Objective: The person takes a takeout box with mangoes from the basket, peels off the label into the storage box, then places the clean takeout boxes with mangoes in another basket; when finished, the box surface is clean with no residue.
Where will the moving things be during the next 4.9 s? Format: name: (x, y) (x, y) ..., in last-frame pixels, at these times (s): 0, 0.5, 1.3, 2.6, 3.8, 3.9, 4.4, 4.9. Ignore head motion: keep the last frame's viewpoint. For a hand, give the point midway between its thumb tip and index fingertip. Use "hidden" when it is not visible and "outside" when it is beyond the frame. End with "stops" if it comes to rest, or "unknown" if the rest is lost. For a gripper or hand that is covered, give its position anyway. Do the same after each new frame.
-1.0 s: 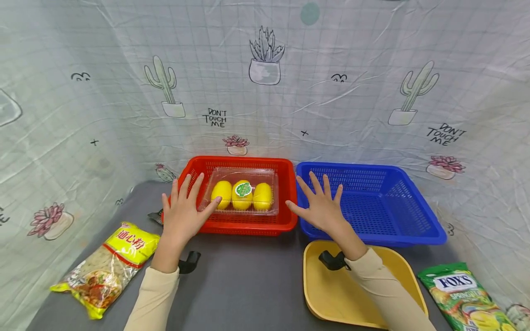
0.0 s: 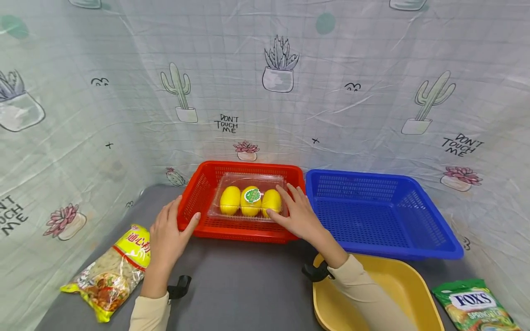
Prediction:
round green and white label: (253, 196) (253, 196) (252, 195) (247, 195) (248, 191) (248, 190) stops

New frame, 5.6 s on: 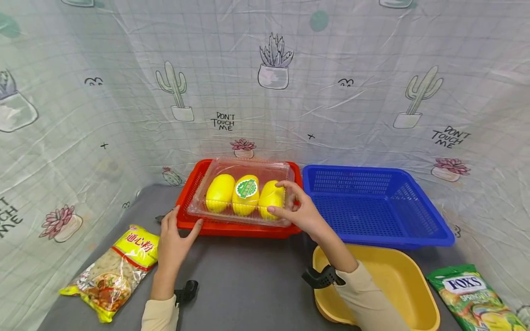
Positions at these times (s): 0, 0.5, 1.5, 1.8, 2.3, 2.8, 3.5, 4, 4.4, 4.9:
clear plastic takeout box with mangoes: (243, 191) (248, 196) (250, 220) (247, 225) (246, 236) (247, 248) (238, 268) (240, 278) stops
round green and white label: (247, 188) (252, 193) (254, 218) (252, 225) (251, 237) (252, 247) (243, 269) (244, 279) stops
left hand: (187, 215) (184, 211) (190, 227) (194, 241) (194, 257) (193, 273) (187, 289) (191, 296) (194, 297) (198, 291)
right hand: (271, 197) (279, 202) (286, 228) (284, 235) (283, 245) (293, 247) (286, 270) (284, 279) stops

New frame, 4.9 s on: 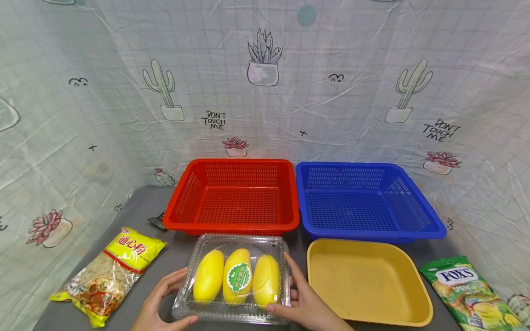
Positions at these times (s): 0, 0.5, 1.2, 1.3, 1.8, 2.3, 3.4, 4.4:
right hand: (275, 277) (274, 274) (274, 273) (273, 273) (272, 280) (261, 271) (242, 267) (243, 271)

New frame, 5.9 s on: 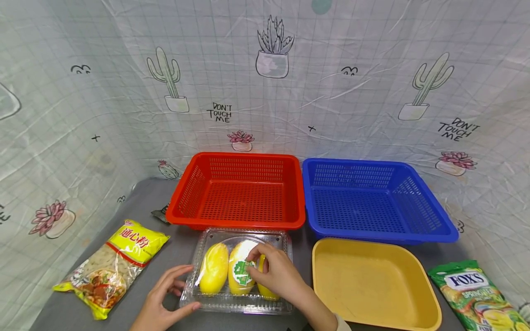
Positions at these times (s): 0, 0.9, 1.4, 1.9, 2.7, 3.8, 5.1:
round green and white label: (243, 272) (244, 272) (245, 274) (248, 273) (273, 273) (317, 266) (364, 281)
right hand: (246, 268) (248, 265) (250, 267) (253, 268) (277, 267) (324, 263) (365, 275)

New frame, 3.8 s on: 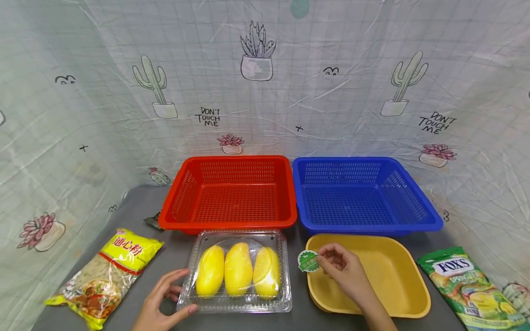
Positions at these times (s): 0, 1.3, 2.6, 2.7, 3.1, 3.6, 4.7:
round green and white label: (309, 261) (355, 273) (355, 280) stops
left hand: (192, 287) (191, 287) (188, 283) (184, 278) (183, 266) (191, 264) (197, 263)
right hand: (316, 258) (357, 268) (359, 269) (361, 269) (372, 268) (381, 256) (402, 226)

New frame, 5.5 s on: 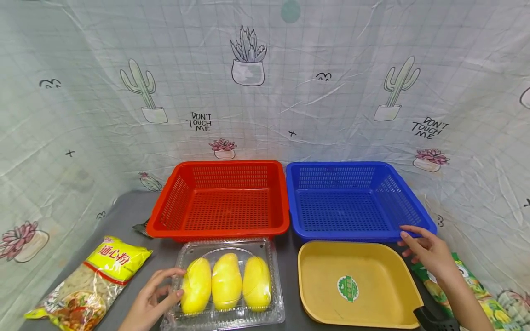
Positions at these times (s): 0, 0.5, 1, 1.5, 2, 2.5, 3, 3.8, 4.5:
clear plastic takeout box with mangoes: (226, 282) (228, 282) (226, 291) (236, 297) (246, 288) (262, 274) (276, 246) (294, 233) (312, 220)
left hand: (181, 279) (179, 276) (176, 282) (181, 287) (189, 282) (209, 267) (224, 244) (245, 232) (266, 219)

